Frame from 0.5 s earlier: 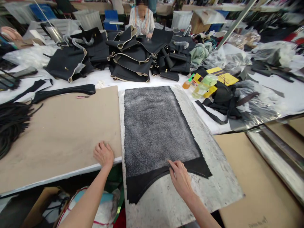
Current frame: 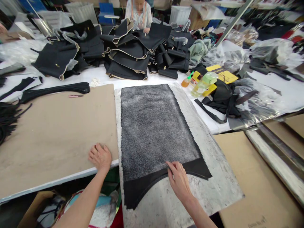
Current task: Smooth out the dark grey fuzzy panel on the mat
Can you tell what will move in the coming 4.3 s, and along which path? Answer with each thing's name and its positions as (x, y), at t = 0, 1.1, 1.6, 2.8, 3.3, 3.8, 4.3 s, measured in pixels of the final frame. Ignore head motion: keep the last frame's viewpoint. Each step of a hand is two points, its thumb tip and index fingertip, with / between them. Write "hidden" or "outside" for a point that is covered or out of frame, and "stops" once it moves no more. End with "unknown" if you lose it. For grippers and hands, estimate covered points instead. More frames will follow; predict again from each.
left hand: (105, 147)/(99, 144) (106, 145)/(100, 142) (106, 144)/(100, 141) (105, 142)/(100, 140) stops
right hand: (170, 170)/(166, 163) (167, 153)/(163, 147) (166, 146)/(162, 141) (164, 135)/(159, 131) (162, 130)/(157, 128) (159, 125)/(155, 122) (157, 121)/(152, 117)

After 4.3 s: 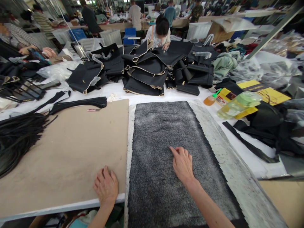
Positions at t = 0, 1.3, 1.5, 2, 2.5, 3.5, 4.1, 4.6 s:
right hand: (177, 156)/(171, 149) (173, 138)/(167, 134) (172, 136)/(167, 129) (172, 130)/(167, 126) (170, 126)/(165, 122) (169, 120)/(166, 115) (168, 116)/(164, 112) (166, 111)/(163, 107)

